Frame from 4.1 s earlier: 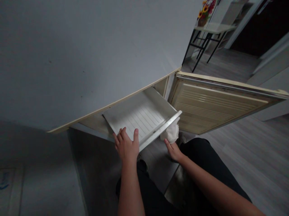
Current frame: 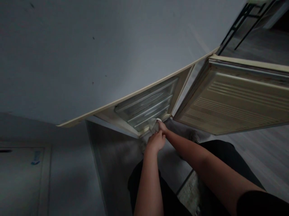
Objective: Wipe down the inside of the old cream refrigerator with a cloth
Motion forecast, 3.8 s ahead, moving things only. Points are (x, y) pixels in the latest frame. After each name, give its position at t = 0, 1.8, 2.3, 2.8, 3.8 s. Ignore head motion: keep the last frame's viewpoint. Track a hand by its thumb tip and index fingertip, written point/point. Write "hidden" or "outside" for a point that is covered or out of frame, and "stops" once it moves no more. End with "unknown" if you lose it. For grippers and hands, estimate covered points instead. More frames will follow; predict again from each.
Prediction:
white plastic freezer drawer: (149, 119) (160, 121) (159, 122) (160, 118) (159, 119)
left hand: (164, 136)/(163, 137) (166, 144)/(167, 144) (172, 143)/(166, 143) (154, 132)/(152, 129) (151, 131)/(141, 127)

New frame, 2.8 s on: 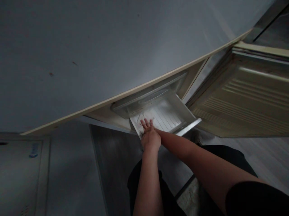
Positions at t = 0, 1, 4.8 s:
white cleaning cloth: (144, 121) hidden (175, 105)
left hand: (155, 132)/(153, 129) (152, 132)/(141, 126) (152, 127)/(141, 127)

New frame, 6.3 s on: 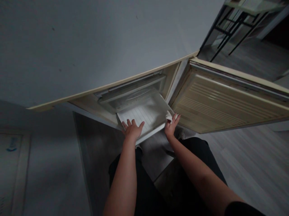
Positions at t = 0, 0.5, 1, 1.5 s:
white cleaning cloth: (169, 116) (149, 130) (152, 133) (154, 136)
right hand: (168, 120)/(173, 113) (141, 140)/(150, 131) unknown

